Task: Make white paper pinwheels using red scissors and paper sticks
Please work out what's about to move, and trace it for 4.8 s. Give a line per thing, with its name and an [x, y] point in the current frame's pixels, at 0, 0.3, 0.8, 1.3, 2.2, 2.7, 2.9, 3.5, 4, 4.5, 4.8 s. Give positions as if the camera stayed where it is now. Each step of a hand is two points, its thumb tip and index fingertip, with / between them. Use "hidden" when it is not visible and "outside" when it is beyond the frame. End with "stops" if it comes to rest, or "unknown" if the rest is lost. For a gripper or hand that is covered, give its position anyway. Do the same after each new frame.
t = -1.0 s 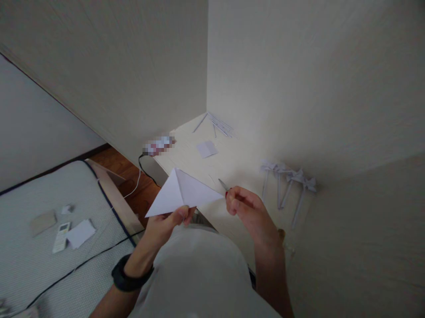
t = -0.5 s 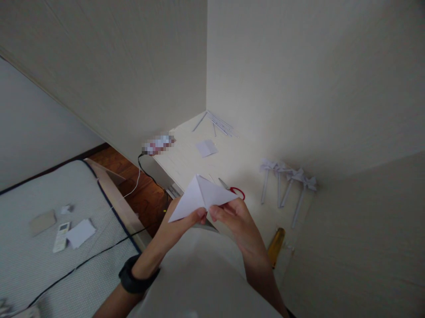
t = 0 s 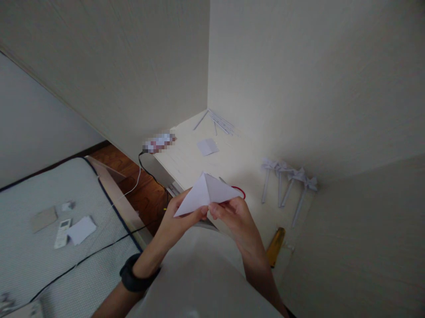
white creased paper square: [207, 192] [212, 189] [220, 186] [230, 183] [208, 192] [201, 196] [202, 196] [181, 190] [199, 192] [184, 186] [197, 192]
left hand: [210, 206]/[207, 204] [208, 206]/[204, 205] [198, 202]/[191, 207] [184, 197]/[177, 206] [210, 204]/[207, 216] [209, 207]/[204, 222] [208, 208]/[203, 220] [190, 198]/[186, 221] [207, 205]/[202, 219] [192, 196]/[188, 213] [204, 204]/[198, 218]
right hand: [207, 204]/[208, 206] [209, 202]/[213, 206] [219, 196]/[228, 208] [226, 193]/[235, 208] [209, 205]/[210, 211] [206, 209]/[215, 222] [207, 209]/[216, 222] [236, 193]/[240, 200] [215, 200]/[217, 200] [234, 187]/[238, 193] [202, 204]/[205, 207]

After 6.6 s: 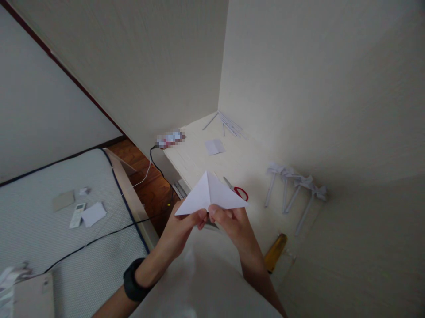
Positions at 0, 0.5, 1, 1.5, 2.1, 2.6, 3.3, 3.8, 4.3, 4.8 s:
white creased paper square: [209, 194] [212, 195] [211, 196] [213, 197] [213, 198] [213, 200] [219, 199] [235, 189] [199, 200] [202, 213]
left hand: [208, 210]/[203, 222] [207, 213]/[207, 224] [208, 213]/[209, 228] [208, 217]/[206, 231] [209, 216]/[211, 234] [205, 216]/[203, 233] [195, 214]/[189, 236] [192, 209]/[189, 229] [198, 210]/[190, 225] [200, 215]/[185, 230]
right hand: [206, 207]/[205, 216] [209, 209]/[210, 220] [209, 210]/[212, 222] [213, 207]/[219, 216] [212, 210]/[214, 220] [209, 213]/[214, 222] [216, 211]/[220, 216] [230, 199]/[235, 211] [211, 207]/[216, 219] [218, 206]/[216, 215]

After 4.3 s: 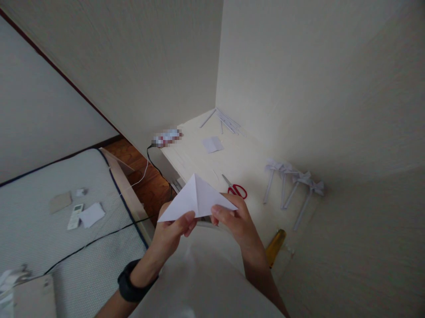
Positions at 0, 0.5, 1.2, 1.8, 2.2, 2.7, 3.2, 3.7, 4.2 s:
white creased paper square: [197, 200] [200, 212] [206, 206] [210, 206] [206, 198] [207, 198] [194, 196] [201, 184] [191, 178]
left hand: [196, 210]/[188, 225] [198, 215]/[183, 230] [204, 202]/[208, 204] [207, 203]/[209, 205] [212, 209]/[210, 190] [196, 202]/[197, 191] [196, 194]/[193, 191] [189, 190]/[190, 186] [173, 182]/[174, 190]
right hand: [210, 207]/[214, 218] [216, 206]/[214, 214] [229, 196]/[216, 216] [214, 198]/[211, 203] [206, 197]/[204, 198] [210, 194]/[212, 205] [205, 200]/[203, 205] [208, 195]/[204, 200] [230, 186]/[230, 187]

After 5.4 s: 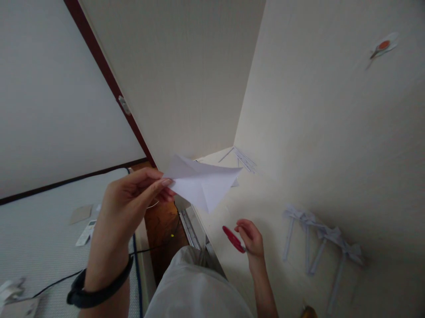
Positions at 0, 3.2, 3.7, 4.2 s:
white creased paper square: [201, 180] [179, 202] [182, 195] [190, 189]
left hand: [174, 182]/[173, 188] [165, 204]/[161, 212] [170, 196]/[166, 204] [178, 188]/[174, 195]

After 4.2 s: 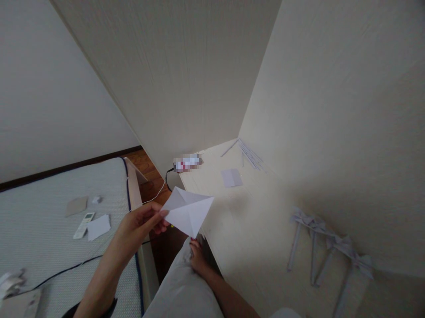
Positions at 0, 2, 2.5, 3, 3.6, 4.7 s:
white creased paper square: [188, 209] [239, 269] [245, 278] [239, 281] [206, 248] [222, 261]
red-handled scissors: hidden [293, 286] outside outside outside outside
left hand: [171, 211]/[166, 219] [215, 277]/[200, 281] [216, 295]/[202, 303] outside [217, 294]/outside [225, 309]/outside
right hand: [185, 243]/[186, 236] [315, 311]/[255, 268] [274, 303]/[265, 296] [271, 317]/[265, 310] outside outside

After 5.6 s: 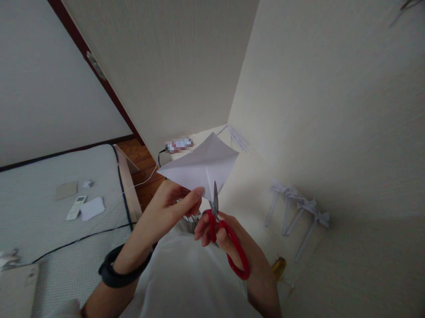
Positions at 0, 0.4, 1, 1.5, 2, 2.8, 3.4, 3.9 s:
right hand: [219, 231]/[207, 247] [217, 229]/[200, 243] [209, 226]/[208, 246] [207, 225]/[207, 247] [209, 230]/[201, 244] [206, 225]/[202, 240] [205, 224]/[195, 241] [203, 221]/[197, 246]

